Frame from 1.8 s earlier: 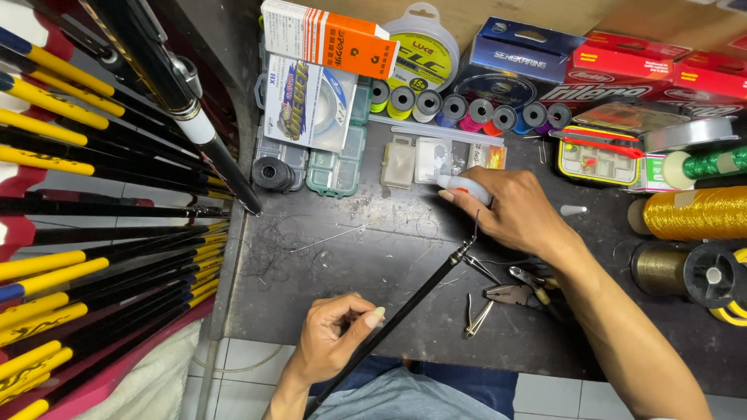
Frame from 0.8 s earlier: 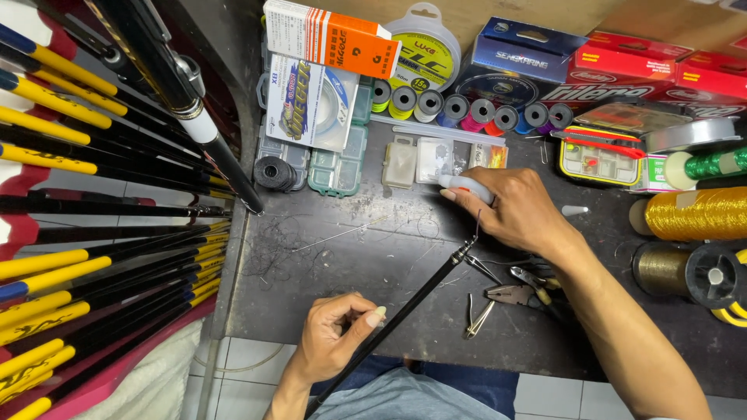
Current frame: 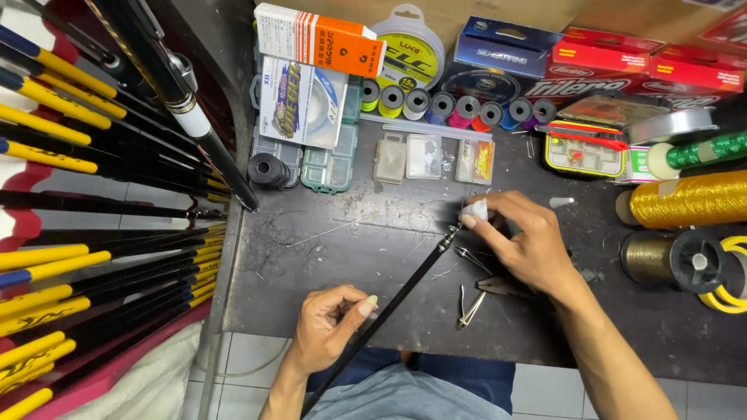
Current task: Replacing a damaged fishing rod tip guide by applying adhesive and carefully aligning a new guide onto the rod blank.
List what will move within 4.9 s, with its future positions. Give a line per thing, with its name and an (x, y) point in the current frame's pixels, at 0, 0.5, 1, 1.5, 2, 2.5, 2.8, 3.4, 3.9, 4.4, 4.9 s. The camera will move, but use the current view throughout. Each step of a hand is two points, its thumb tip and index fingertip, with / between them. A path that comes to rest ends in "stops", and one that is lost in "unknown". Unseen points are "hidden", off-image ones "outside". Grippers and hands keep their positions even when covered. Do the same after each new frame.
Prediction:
small white glue bottle: (475, 212) (494, 300) (448, 340) (447, 342) (461, 333) (544, 159) (528, 143) (526, 147) (540, 174) stops
black telescopic fishing rod: (383, 316) (383, 316) (383, 316) (383, 316) (383, 316) (383, 316) (383, 316) (383, 316) (383, 316) (383, 316) (417, 262)
left hand: (371, 304)/(374, 313) (372, 301)/(375, 310) (372, 307)/(375, 317) (370, 308)/(375, 316) (369, 307)/(374, 314) (368, 309)/(374, 316) (368, 309)/(373, 314) (367, 310)/(373, 316) (391, 352)/(394, 347) (445, 378)/(445, 369) (432, 295)/(431, 262)
right hand: (466, 220)/(468, 209) (481, 302)/(486, 294) (436, 339)/(435, 329) (441, 339)/(437, 328) (455, 328)/(450, 316) (530, 165)/(540, 159) (518, 149)/(533, 151) (515, 172)/(538, 155) (516, 316)/(507, 302) (463, 372)/(455, 370) (530, 350)/(521, 346)

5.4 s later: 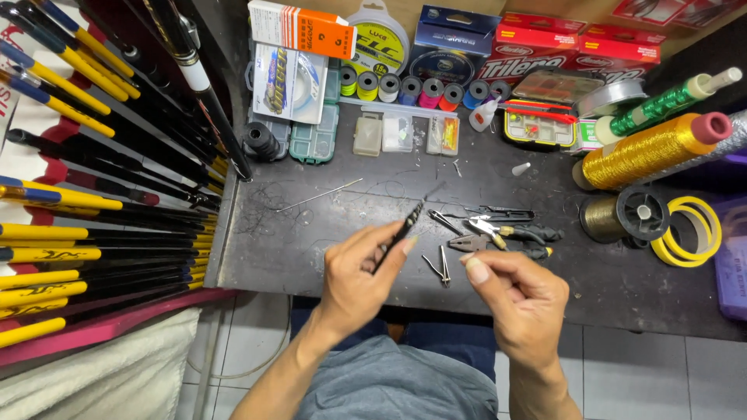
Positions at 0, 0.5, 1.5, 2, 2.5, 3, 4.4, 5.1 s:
black telescopic fishing rod: (385, 253) (392, 306) (405, 313) (408, 310) (412, 308) (413, 306) (413, 276) (403, 274)
left hand: (411, 246)/(406, 225) (423, 283)/(409, 259) (425, 285)/(420, 264) (427, 283)/(424, 264) (427, 282)/(427, 262) (428, 285)/(426, 262) (441, 280)/(429, 259) (435, 259)/(421, 251)
right hand: (473, 266)/(469, 263) (459, 301)/(456, 292) (452, 286)/(450, 285) (453, 284)/(449, 284) (453, 283)/(450, 282) (455, 280)/(452, 280) (452, 264)/(450, 262) (446, 260)/(442, 260)

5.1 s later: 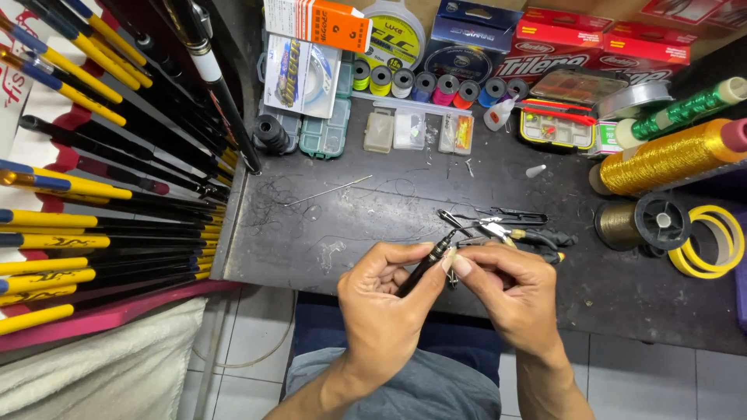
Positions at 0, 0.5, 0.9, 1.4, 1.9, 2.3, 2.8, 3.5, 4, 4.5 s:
black telescopic fishing rod: (413, 278) (387, 262) (380, 253) (374, 243) (367, 235) (366, 230) (369, 233) (376, 255) stops
left hand: (446, 261)/(431, 253) (414, 243)/(401, 233) (404, 235)/(392, 224) (398, 225)/(386, 214) (392, 216)/(379, 207) (389, 213)/(377, 203) (393, 215)/(381, 204) (406, 230)/(394, 219) stops
right hand: (456, 263)/(452, 262) (454, 176)/(462, 185) (452, 166)/(459, 177) (454, 163)/(461, 171) (428, 147)/(431, 151) (418, 149)/(420, 151) (420, 148)/(421, 150) (442, 251)/(449, 250) stops

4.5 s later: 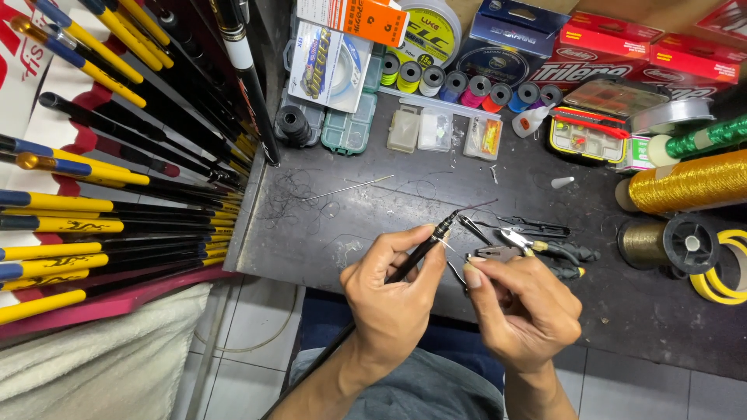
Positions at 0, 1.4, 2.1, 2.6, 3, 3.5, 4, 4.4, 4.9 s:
black telescopic fishing rod: (405, 267) (418, 265) (425, 270) (424, 281) (433, 278) (455, 279) (443, 286) (446, 286) (438, 285)
silver nail clipper: (459, 278) (459, 278) (457, 269) (483, 262) (505, 270) (571, 261) (543, 233) (538, 229) (486, 263)
left hand: (439, 244)/(428, 232) (443, 248)/(432, 236) (449, 252)/(437, 232) (459, 257)/(433, 225) (462, 259)/(439, 227) (454, 279)/(460, 255) (443, 265)/(449, 257) (444, 270)/(450, 261) (435, 268)/(443, 263)
right hand: (475, 266)/(482, 263) (472, 164)/(487, 180) (458, 280)/(468, 265) (477, 285)/(486, 284) (503, 288)/(503, 287) (591, 283)/(584, 274) (547, 252)/(565, 254) (537, 251)/(550, 193) (520, 287)/(493, 235)

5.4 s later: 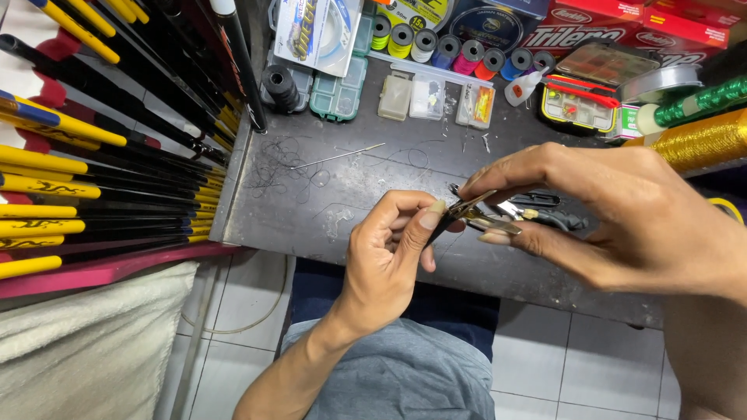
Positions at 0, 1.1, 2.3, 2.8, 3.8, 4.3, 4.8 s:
black telescopic fishing rod: (434, 234) (434, 233) (445, 208) (495, 186) (545, 63) (549, 66) (541, 57)
silver nail clipper: (479, 212) (481, 213) hidden (455, 236) stops
left hand: (431, 218)/(440, 215) (433, 213)/(441, 215) (466, 211)/(454, 199) (527, 185)/(513, 158) (564, 73)/(554, 35) (598, 78)/(556, 55) (582, 63)/(527, 57)
right hand: (511, 231)/(484, 189) (510, 233)/(485, 202) (447, 235)/(461, 235) (592, 189)/(532, 151) (622, 92)/(614, 106) (654, 78)/(639, 96) (650, 74)/(640, 94)

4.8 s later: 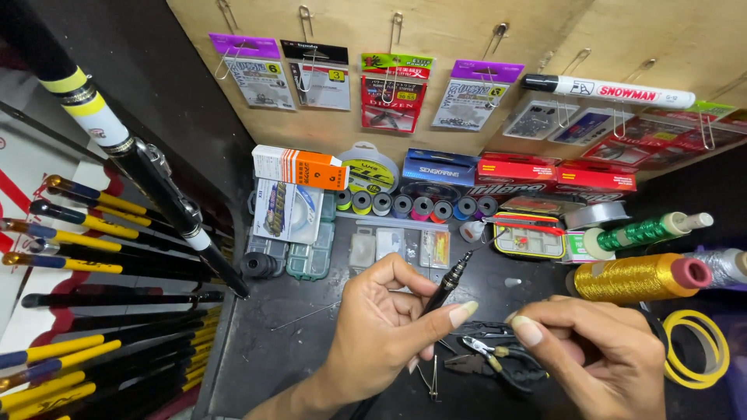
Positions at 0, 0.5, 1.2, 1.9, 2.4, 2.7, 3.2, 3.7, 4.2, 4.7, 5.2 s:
black telescopic fishing rod: (434, 302) (454, 301) (463, 299) (454, 289) (449, 296) (454, 297) (454, 309) (455, 300) (459, 305) (458, 308) (461, 312)
left hand: (464, 312)/(426, 298) (486, 314)/(448, 294) (492, 313)/(468, 296) (481, 300)/(456, 293) (479, 300)/(448, 292) (479, 306)/(456, 296) (492, 319)/(463, 293) (482, 309)/(451, 294) (475, 315)/(456, 304) (487, 323)/(457, 300) (482, 323)/(479, 300)
right hand: (518, 322)/(519, 329) (545, 307)/(544, 316) (539, 301)/(537, 308) (543, 311)/(536, 314) (539, 323)/(540, 309) (536, 313)/(535, 301) (533, 311)/(532, 300) (541, 311)/(544, 303) stops

